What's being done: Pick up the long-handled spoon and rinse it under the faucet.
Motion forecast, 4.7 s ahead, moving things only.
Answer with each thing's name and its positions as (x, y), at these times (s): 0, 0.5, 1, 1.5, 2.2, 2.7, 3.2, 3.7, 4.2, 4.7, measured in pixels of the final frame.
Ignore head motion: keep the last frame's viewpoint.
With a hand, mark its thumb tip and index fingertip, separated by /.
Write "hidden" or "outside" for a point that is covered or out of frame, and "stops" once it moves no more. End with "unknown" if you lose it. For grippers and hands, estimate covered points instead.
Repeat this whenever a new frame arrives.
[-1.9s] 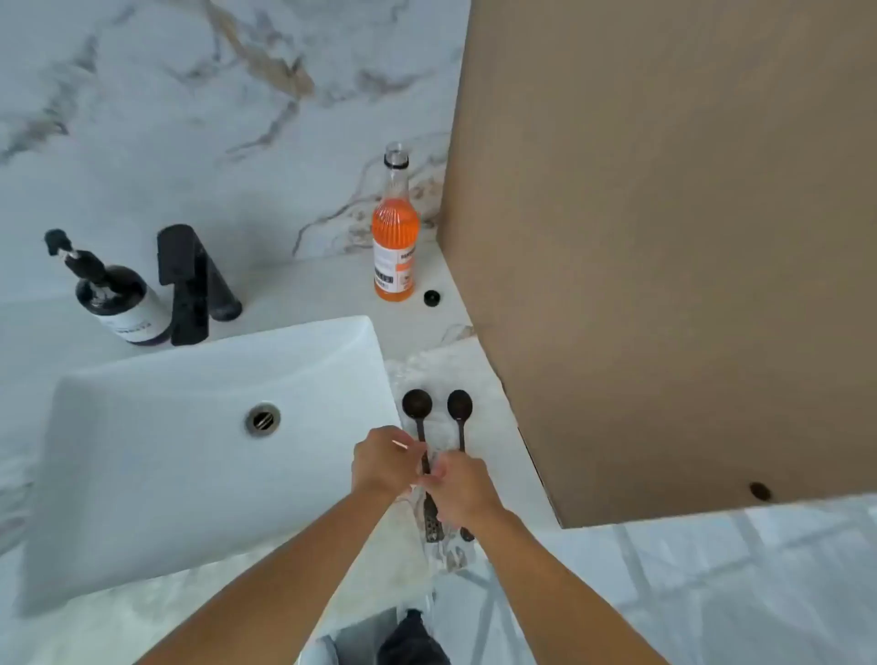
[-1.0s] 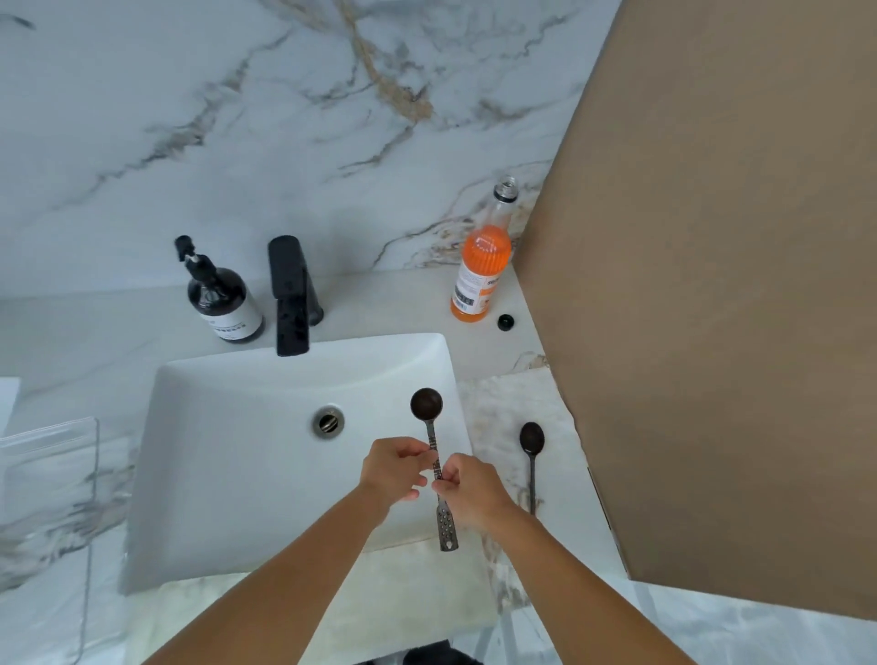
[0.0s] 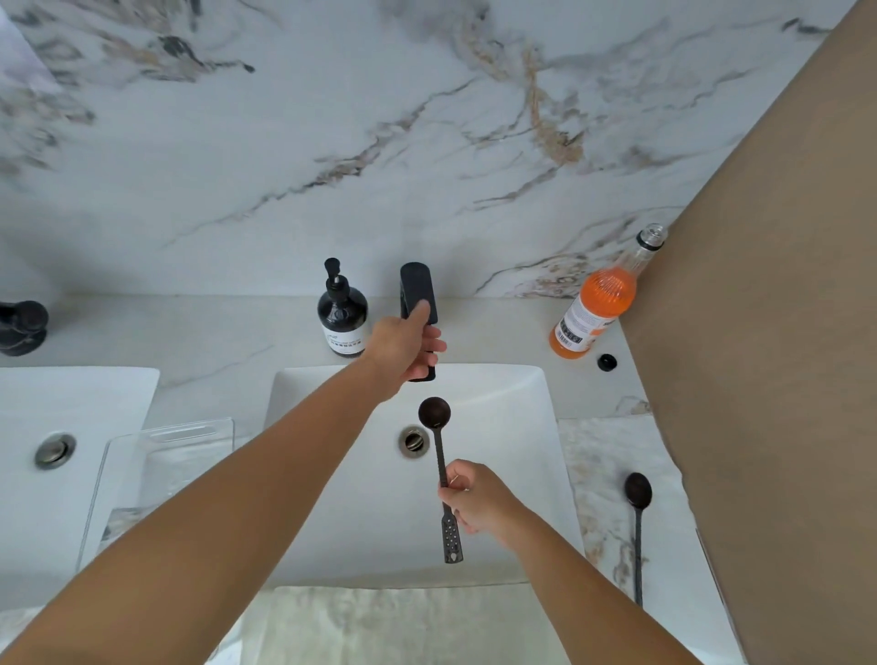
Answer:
dark round spoon with patterned flat handle: (443, 479) (439, 480) (437, 446) (423, 431) (457, 408) (458, 426) (425, 463) (380, 488) (305, 530) (259, 524)
left hand: (421, 305)/(436, 338) (413, 298)/(431, 322) (419, 389)/(429, 394) (416, 403)/(429, 400) (419, 394)/(422, 387) (419, 402)/(422, 393) (429, 406)/(440, 402) (424, 443)/(434, 412) (385, 434)/(403, 409) (373, 417)/(387, 386)
right hand: (445, 491)/(449, 495) (431, 489)/(434, 491) (431, 467)/(434, 469) (428, 466)/(430, 471) (472, 432)/(467, 436) (467, 446)/(461, 452) (439, 476)/(437, 486) (416, 471)/(410, 467) (389, 455)/(384, 451) (385, 424)/(383, 428)

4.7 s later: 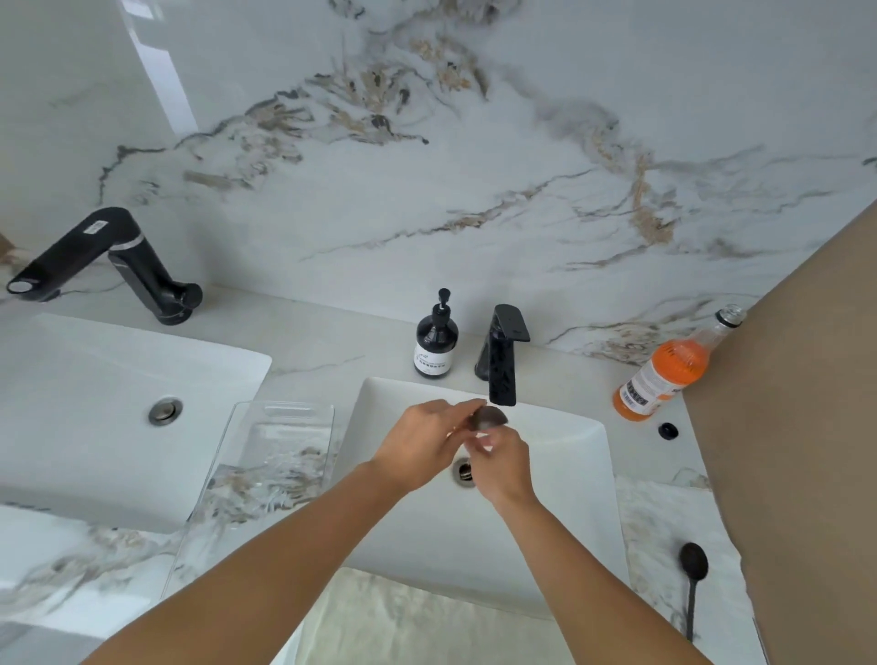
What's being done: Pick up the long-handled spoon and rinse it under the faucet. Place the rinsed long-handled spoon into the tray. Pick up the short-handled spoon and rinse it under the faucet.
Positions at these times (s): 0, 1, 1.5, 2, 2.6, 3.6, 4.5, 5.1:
dark round spoon with patterned flat handle: (474, 431) (253, 498) (265, 499) (286, 493) stops
dark oval spoon with thin knob-ended handle: (691, 603) (691, 603) (691, 603) (691, 603) (702, 629) (577, 530) (502, 471) (502, 468)
left hand: (466, 423)/(481, 399) (252, 486)/(264, 478) (282, 477)/(290, 464) (578, 530)/(594, 521) (696, 616)/(685, 636) (571, 529)/(562, 528) (490, 423)/(501, 434) (493, 415)/(504, 422)
right hand: (468, 435)/(464, 439) (269, 492)/(268, 487) (294, 454)/(286, 462) (647, 554)/(636, 544) (690, 650)/(683, 658) (574, 552)/(576, 554) (503, 489)/(504, 495) (514, 471)/(504, 475)

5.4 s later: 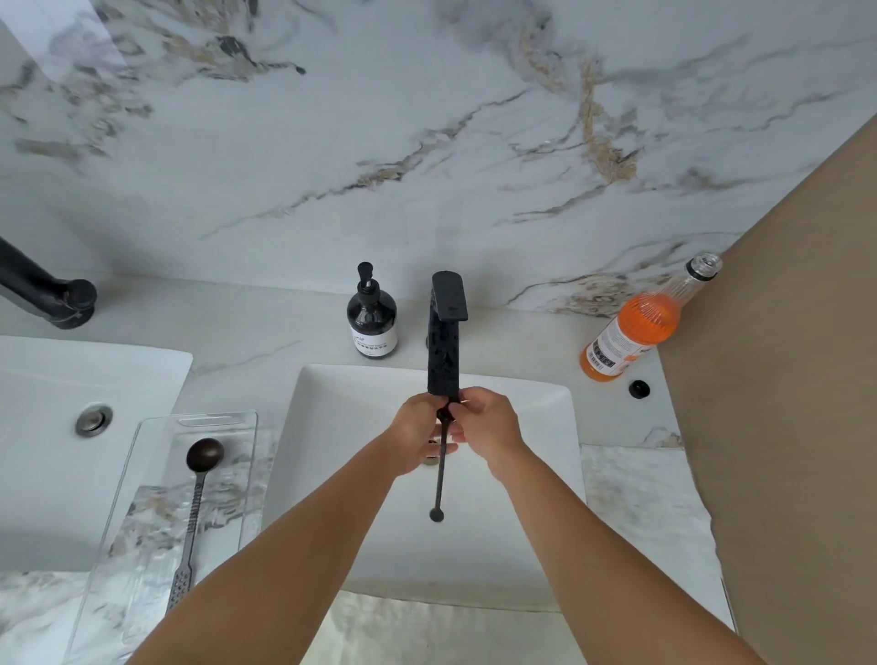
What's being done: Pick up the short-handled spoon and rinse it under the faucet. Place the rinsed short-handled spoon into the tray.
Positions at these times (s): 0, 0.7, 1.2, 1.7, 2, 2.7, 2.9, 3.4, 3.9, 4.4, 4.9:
dark oval spoon with thin knob-ended handle: (441, 457) (412, 468) (424, 461) (425, 463) (428, 483) (463, 450) (477, 423) (504, 401) (424, 474) (219, 502) (222, 521)
left hand: (445, 401)/(463, 406) (426, 419)/(433, 448) (434, 423)/(451, 429) (430, 429)/(449, 432) (434, 449)/(453, 460) (465, 440)/(450, 503) (504, 443)/(503, 468) (502, 437)/(508, 435) (430, 513)/(430, 513) (196, 531)/(203, 535) (206, 537)/(207, 548)
right hand: (457, 406)/(447, 400) (444, 401)/(444, 408) (472, 386)/(441, 350) (477, 383)/(441, 332) (473, 420)/(484, 416) (471, 423)/(461, 400) (488, 412)/(486, 365) (522, 420)/(532, 384) (416, 488)/(422, 477) (193, 505)/(201, 493) (214, 512)/(205, 512)

